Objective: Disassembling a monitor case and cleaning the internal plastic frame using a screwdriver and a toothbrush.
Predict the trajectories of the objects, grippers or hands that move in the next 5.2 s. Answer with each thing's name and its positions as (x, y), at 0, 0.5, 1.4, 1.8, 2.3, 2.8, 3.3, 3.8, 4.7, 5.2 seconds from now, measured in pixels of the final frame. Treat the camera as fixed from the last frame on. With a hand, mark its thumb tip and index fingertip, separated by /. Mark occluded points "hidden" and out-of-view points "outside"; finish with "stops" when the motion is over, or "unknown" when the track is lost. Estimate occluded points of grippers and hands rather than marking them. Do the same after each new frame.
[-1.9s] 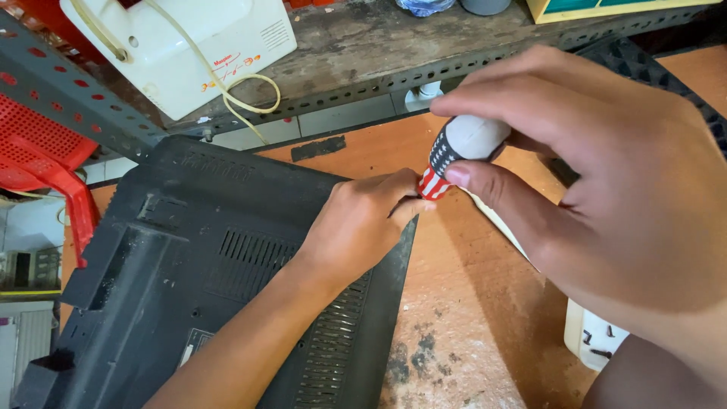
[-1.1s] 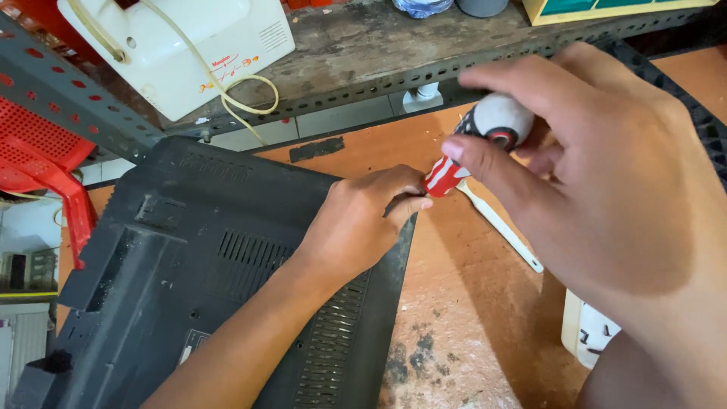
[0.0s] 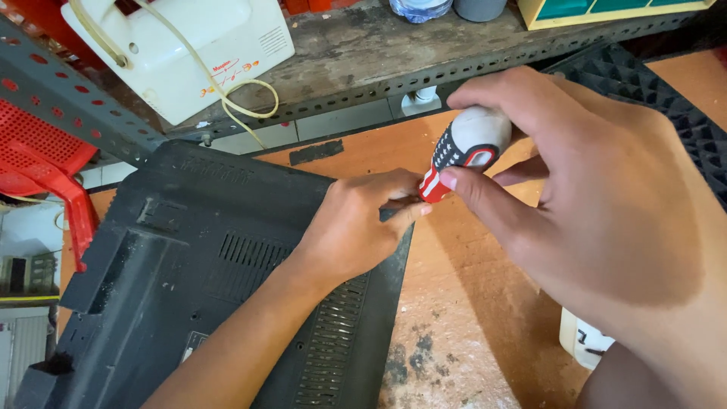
flag-patterned screwdriver: (452, 158) (444, 162) (437, 159) (445, 156) (445, 156) (443, 164) (443, 161) (440, 156) (456, 160) (453, 158)
left hand: (423, 208)/(428, 197) (419, 204)/(422, 196) (419, 207)/(428, 191) (419, 202)/(420, 191) (418, 203)/(425, 184) (415, 201)/(423, 188) (414, 205)/(416, 190) (417, 204)/(411, 184) (425, 211)/(419, 176) (422, 207)/(418, 171)
right hand: (455, 172)/(456, 112) (459, 172)/(423, 111) (459, 167)/(446, 99) (438, 164)/(433, 104) (455, 172)/(422, 105) (453, 183)/(418, 119) (445, 174)/(423, 127) (439, 169)/(435, 95) (429, 169)/(441, 101) (425, 164)/(443, 102)

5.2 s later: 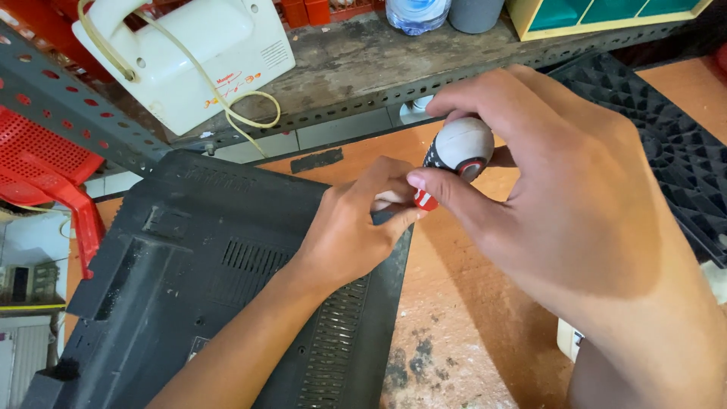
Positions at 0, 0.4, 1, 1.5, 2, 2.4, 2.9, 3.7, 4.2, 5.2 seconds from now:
flag-patterned screwdriver: (446, 166) (444, 169) (446, 171) (442, 172) (434, 172) (432, 173) (434, 175) (407, 170) (401, 181) (407, 179)
left hand: (419, 213)/(414, 178) (421, 211)/(413, 180) (415, 210)/(427, 185) (413, 212)/(419, 187) (416, 212)/(408, 189) (418, 210)/(406, 187) (414, 213)/(409, 186) (391, 209)/(395, 179) (403, 209)/(402, 198) (393, 207)/(402, 191)
right hand: (418, 172)/(434, 113) (420, 179)/(430, 122) (425, 182)/(430, 123) (422, 185)/(429, 129) (439, 186)/(429, 123) (442, 188)/(426, 129) (415, 184)/(411, 133) (395, 189)/(385, 138) (428, 185)/(379, 147) (431, 182)/(388, 141)

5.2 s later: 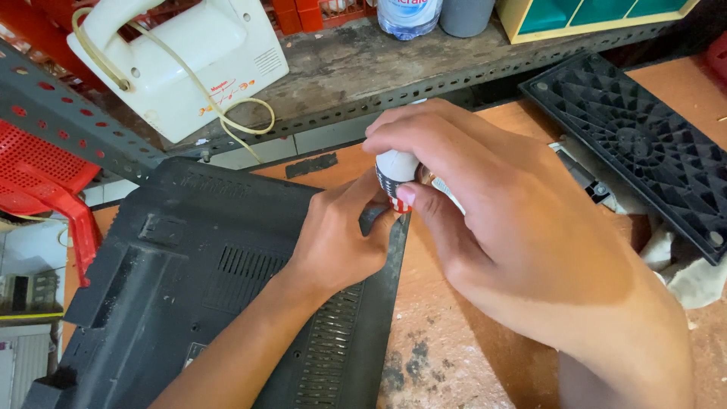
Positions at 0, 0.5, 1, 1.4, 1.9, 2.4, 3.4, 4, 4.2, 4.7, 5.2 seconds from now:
flag-patterned screwdriver: (396, 182) (413, 173) (428, 172) (413, 183) (407, 178) (403, 199) (375, 216) (323, 168) (320, 163) (332, 163) (343, 165)
small black screw: hidden hidden hidden hidden hidden hidden hidden (401, 225) (402, 220) (401, 227) (584, 281)
left hand: (386, 210)/(394, 193) (381, 213)/(392, 190) (404, 218)/(395, 190) (395, 216)/(395, 199) (400, 211)/(384, 197) (399, 220)/(376, 219) (404, 216)/(378, 221) (372, 175)/(367, 173) (375, 170)/(356, 159) (381, 176)/(363, 163) (382, 183)/(379, 178)
right hand: (416, 185)/(373, 145) (384, 181)/(376, 138) (386, 175)/(398, 139) (411, 194)/(388, 165) (390, 186)/(378, 146) (415, 216)/(378, 193) (395, 236)/(347, 169) (427, 203)/(431, 214) (404, 216)/(416, 223) (405, 224)/(409, 220) (575, 283)/(574, 278)

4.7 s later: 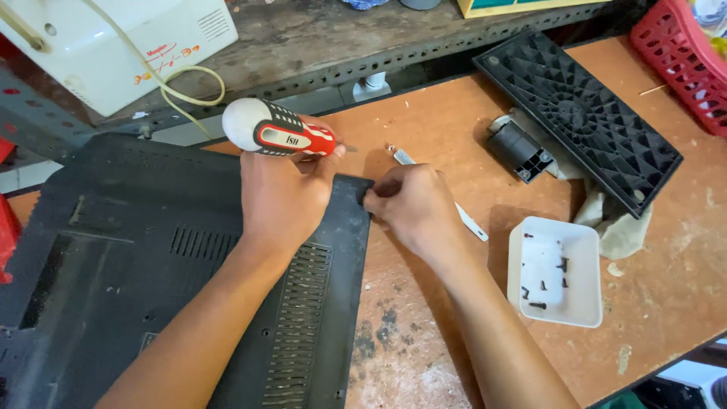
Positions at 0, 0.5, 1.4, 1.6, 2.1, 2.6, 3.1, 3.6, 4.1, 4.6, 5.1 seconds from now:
flag-patterned screwdriver: (293, 134) (305, 134) (397, 194) (412, 196) (415, 205) (426, 201) stops
black monitor body with LCD panel: (173, 315) (173, 315) (173, 315) (173, 315) (192, 323) (201, 335) (216, 327) (291, 284) (299, 273) (296, 274) (302, 269)
small black screw: (366, 202) (534, 240) hidden hidden hidden hidden hidden hidden hidden hidden hidden
left hand: (344, 148)/(325, 135) (346, 155)/(342, 149) (336, 213)/(316, 186) (187, 249)/(147, 201) (39, 380)/outside (32, 340)/(7, 314) outside outside outside outside outside
right hand: (369, 198)/(373, 195) (526, 243)/(526, 239) (423, 237)/(427, 230) (433, 241)/(437, 231) (425, 265)/(439, 238) outside outside outside outside outside outside

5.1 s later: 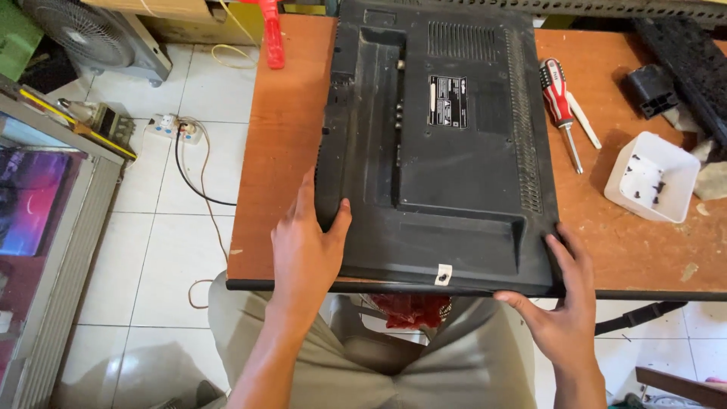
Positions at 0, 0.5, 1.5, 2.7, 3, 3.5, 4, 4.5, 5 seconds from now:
black monitor body with LCD panel: (436, 136) (440, 138) (442, 143) (466, 97) (472, 84) (434, 80) (418, 64) (315, 43) (309, 78)
black plastic monitor bezel frame: hidden hidden hidden hidden (496, 176) (496, 176) (427, 153) (497, 135) (514, 141)
left hand: (345, 204)/(312, 170) (348, 208)/(314, 173) (346, 211)/(314, 175) (481, 248)/(505, 226) (451, 241)/(472, 201) (451, 236)/(412, 179) (407, 179)/(384, 168) (303, 175)/(273, 168) (315, 245)/(278, 277)
right hand: (502, 294)/(552, 237) (501, 296)/(562, 240) (577, 268)/(578, 257) (613, 253)/(569, 185) (554, 236)/(536, 173) (499, 250)/(491, 150) (521, 207)/(558, 174) (593, 176)/(611, 162) (551, 183)/(593, 156)

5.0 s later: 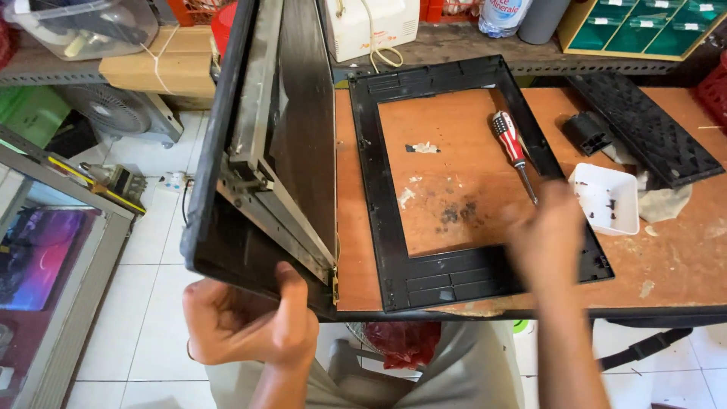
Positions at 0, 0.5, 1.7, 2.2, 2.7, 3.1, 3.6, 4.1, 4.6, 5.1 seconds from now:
flag-patterned screwdriver: (512, 149) (512, 149) (512, 149) (512, 149) (512, 149) (512, 149) (512, 149) (512, 149) (512, 149) (469, 168)
black monitor body with LCD panel: (278, 142) (299, 167) (311, 167) (290, 167) (274, 184) (289, 198) (314, 195) (326, 193) stops
black plastic monitor bezel frame: (463, 180) (460, 175) (460, 175) (460, 175) (460, 175) (460, 175) (460, 175) (460, 175) (493, 187) (522, 190)
left hand: (284, 269)/(251, 295) (323, 272)/(276, 283) (340, 289)/(284, 164) unknown
right hand: (501, 214)/(532, 189) (328, 316)/(342, 243) (378, 309)/(376, 242) (401, 317)/(380, 252) (398, 324)/(365, 262) (408, 321)/(369, 269) (429, 309)/(387, 262) (433, 321)/(452, 234) (493, 286)/(499, 235) (505, 209)/(496, 186)

